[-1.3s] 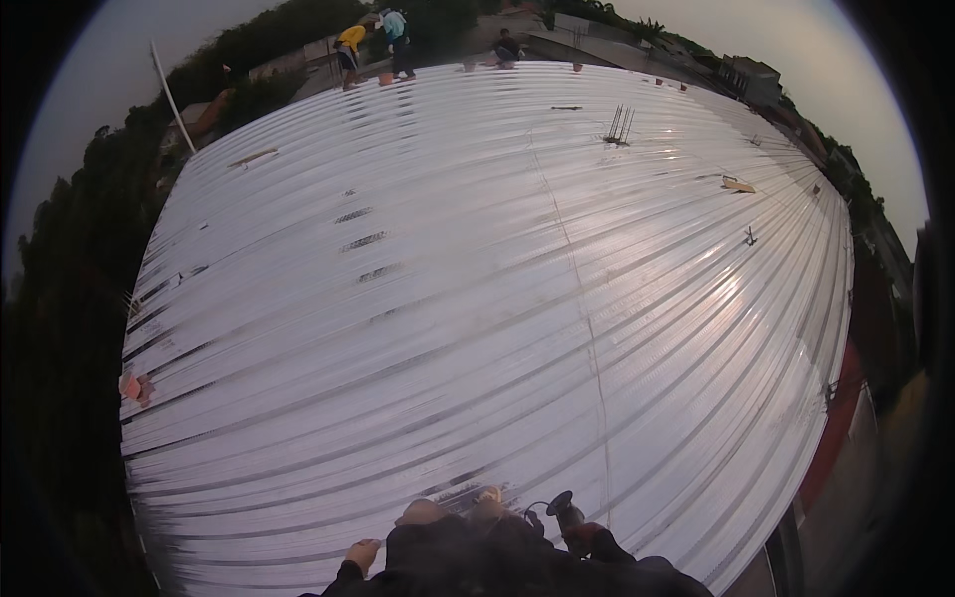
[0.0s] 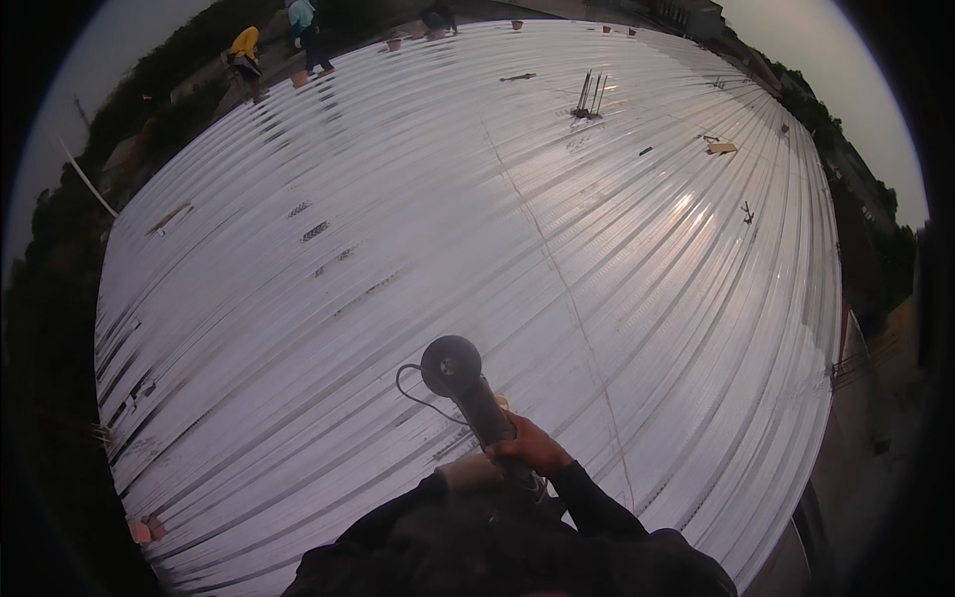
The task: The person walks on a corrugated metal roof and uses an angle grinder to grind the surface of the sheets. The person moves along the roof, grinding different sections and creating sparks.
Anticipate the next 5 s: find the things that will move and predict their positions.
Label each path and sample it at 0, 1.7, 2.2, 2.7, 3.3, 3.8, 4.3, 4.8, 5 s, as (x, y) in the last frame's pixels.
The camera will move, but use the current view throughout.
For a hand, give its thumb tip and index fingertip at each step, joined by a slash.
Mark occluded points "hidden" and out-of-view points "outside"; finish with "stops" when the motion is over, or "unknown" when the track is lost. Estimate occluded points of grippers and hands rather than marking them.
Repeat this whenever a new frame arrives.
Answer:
black corded angle grinder: (475, 400) (547, 5) (456, 39) (436, 42) (458, 16) (480, 5) (493, 8) (504, 3) (505, 4)
left hand: (508, 464)/(523, 460) (424, 115)/(427, 127) (446, 44)/(445, 55) (426, 38)/(426, 46) (392, 104)/(391, 110) (373, 86)/(370, 91) (369, 79)/(366, 83) (366, 55)/(363, 59) (377, 49)/(373, 53)
right hand: (488, 447)/(483, 429) outside (457, 37)/(452, 49) (437, 41)/(436, 49) (455, 19)/(457, 25) (477, 8)/(479, 11) (490, 10)/(493, 12) (499, 7)/(501, 10) (499, 9)/(501, 13)

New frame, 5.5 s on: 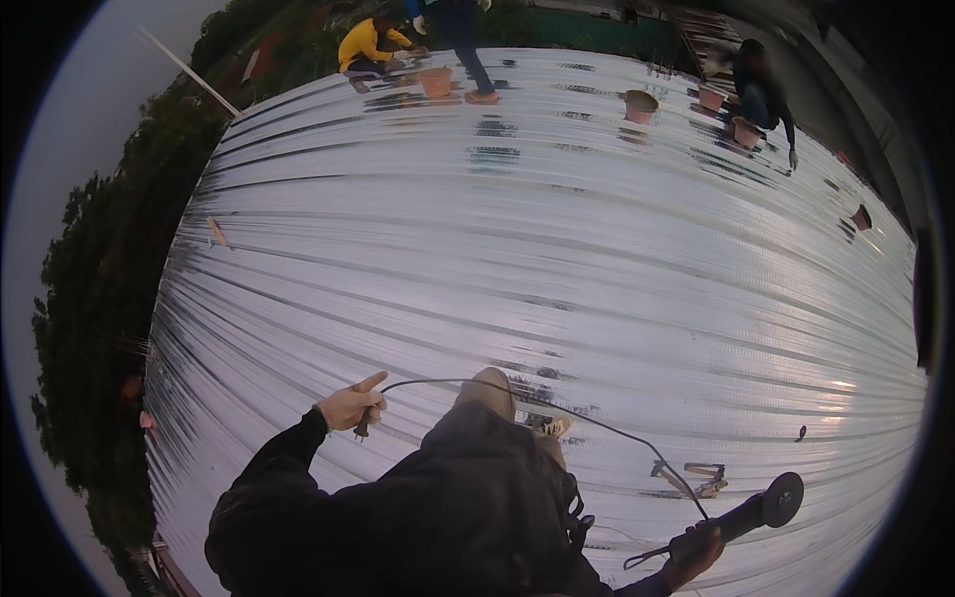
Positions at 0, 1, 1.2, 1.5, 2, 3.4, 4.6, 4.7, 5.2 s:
black corded angle grinder: (739, 519) (599, 247) (608, 233) (631, 213) (666, 217) hidden (435, 169) (431, 170) (366, 165)
left hand: (378, 396)/(385, 378) (413, 277)/(421, 276) (417, 261)/(423, 261) (446, 237)/(449, 239) (497, 205)/(500, 212) (439, 223)/(446, 228) (308, 242)/(317, 245) (305, 239)/(313, 243) (269, 246)/(274, 247)
right hand: (719, 532)/(712, 526) (594, 266)/(594, 273) (604, 250)/(603, 259) (631, 224)/(630, 235) (665, 225)/(666, 235) (614, 213)/(622, 223) (437, 174)/(445, 176) (431, 172)/(440, 175) (364, 171)/(372, 174)

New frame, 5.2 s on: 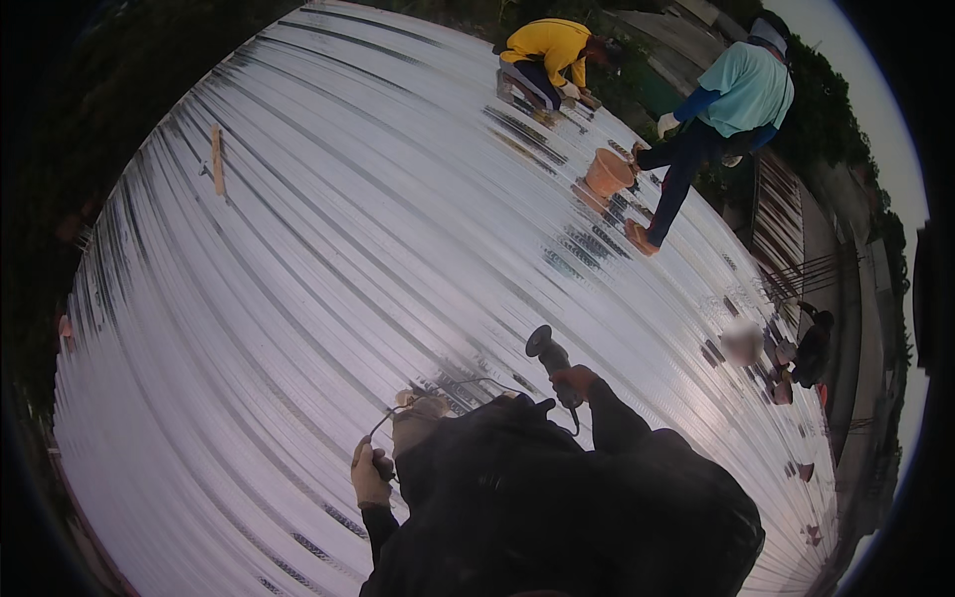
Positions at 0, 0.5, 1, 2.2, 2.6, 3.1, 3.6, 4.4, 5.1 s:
black corded angle grinder: (555, 363) (487, 373) (436, 294) (319, 161) (279, 138) (222, 155) (186, 179) (179, 158) (237, 168)
left hand: (366, 446)/(369, 436) (280, 396)/(285, 390) (241, 315)/(249, 315) (161, 184)/(166, 182) (168, 235)/(164, 243) (134, 283)/(143, 285) (126, 226)/(134, 228) (144, 188)/(150, 194) (224, 180)/(226, 185)
right hand: (552, 378)/(555, 384) (483, 389)/(497, 394) (423, 309)/(435, 314) (317, 167)/(322, 177) (275, 143)/(285, 149) (217, 163)/(224, 167) (184, 177)/(187, 185) (174, 162)/(175, 169) (221, 176)/(231, 175)

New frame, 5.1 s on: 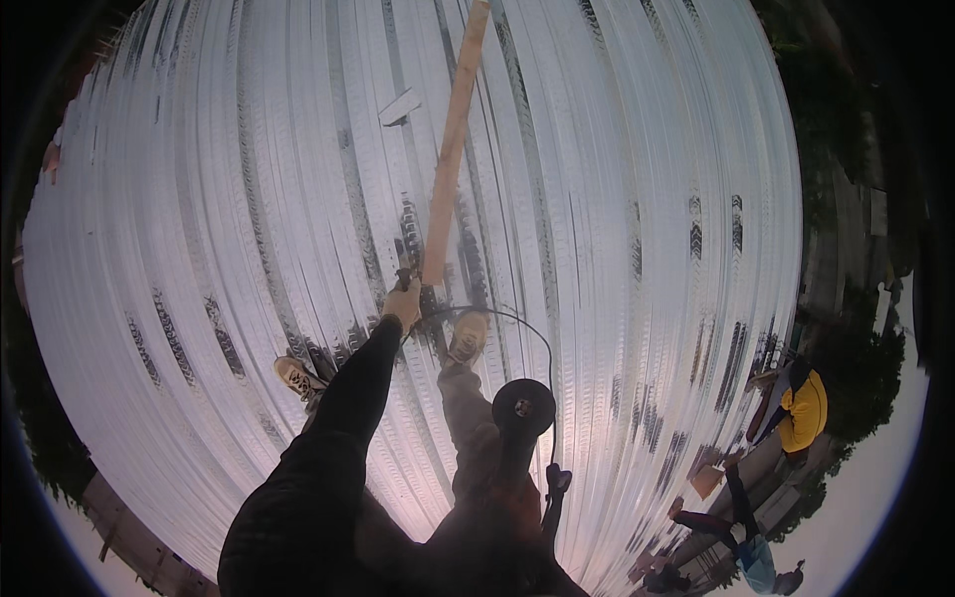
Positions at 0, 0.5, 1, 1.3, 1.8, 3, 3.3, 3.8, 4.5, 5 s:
black corded angle grinder: (518, 440) (554, 432) (528, 394) (373, 406) (122, 380) (64, 305) (57, 376) (64, 386) (54, 389) (65, 428)
long wooden plank: (452, 142) (464, 142) (433, 173) (268, 329) (114, 373) (215, 514) (200, 522) (154, 512) (111, 501) (107, 487)
left hand: (430, 278)/(428, 286) (454, 254)/(444, 256) (374, 306)/(385, 313) (236, 502)/(270, 481) (128, 504)/(152, 493) (184, 526)/(183, 505) (170, 535)/(166, 517) (133, 522)/(132, 511) (99, 514)/(99, 504) (102, 514)/(110, 511)
right hand: (495, 487)/(508, 474) (519, 458)/(529, 451) (464, 382)/(471, 376) (283, 325)/(304, 328) (124, 384)/(136, 392) (70, 324)/(75, 307) (59, 383)/(64, 376) (67, 396)/(70, 386) (54, 395)/(58, 388) (69, 436)/(70, 428)

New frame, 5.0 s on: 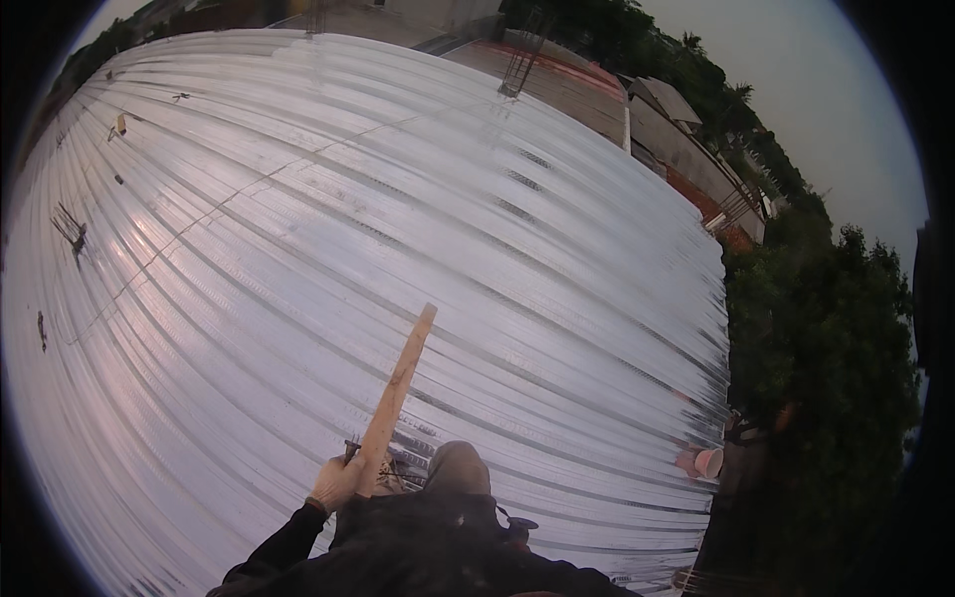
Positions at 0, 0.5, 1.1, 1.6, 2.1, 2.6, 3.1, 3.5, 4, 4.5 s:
black corded angle grinder: (518, 533) (521, 406) (530, 291) (482, 199) (495, 152) (498, 110) (470, 89) (460, 66) (448, 49) (436, 45)
long wooden plank: (394, 397) (438, 274) (448, 157) (430, 90) (454, 69) (467, 55) (452, 26) (441, 26) (433, 14) (441, 7)
left hand: (362, 460)/(352, 472) (395, 327)/(382, 347) (414, 180)/(403, 201) (402, 104)/(393, 120) (428, 76)/(419, 89) (446, 56)/(439, 67) (435, 27)/(428, 34) (421, 23)/(417, 29) (416, 12)/(413, 17) (425, 8)/(423, 13)
right hand: (505, 526)/(507, 525) (520, 403)/(514, 410) (521, 283)/(519, 294) (480, 196)/(478, 204) (491, 149)/(488, 155) (499, 108)/(496, 112) (467, 88)/(464, 90) (458, 66)/(457, 68) (447, 47)/(445, 51) (435, 45)/(433, 47)

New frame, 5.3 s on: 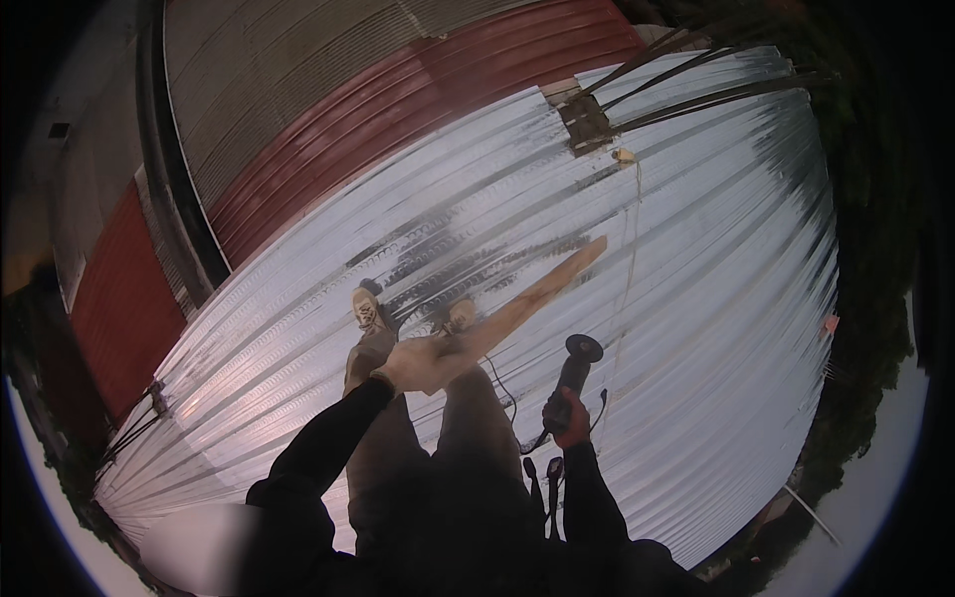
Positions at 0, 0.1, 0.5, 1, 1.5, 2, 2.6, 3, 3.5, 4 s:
black corded angle grinder: (570, 381) (568, 370) (522, 304) (516, 242) (529, 223) (510, 219) stops
long wooden plank: (515, 312) (507, 304) (469, 260) (451, 250) (465, 237) stops
left hand: (463, 360)/(452, 353) (458, 350)/(449, 346) (400, 294)/(400, 286) (390, 261)/(393, 252) (364, 231)/(371, 215) stops
right hand: (567, 388)/(558, 394) (565, 378)/(556, 383) (517, 312)/(510, 315) (511, 241)/(507, 243) (520, 217)/(521, 218) (501, 216)/(501, 218) (505, 214)/(502, 216) (501, 211)/(503, 213) stops

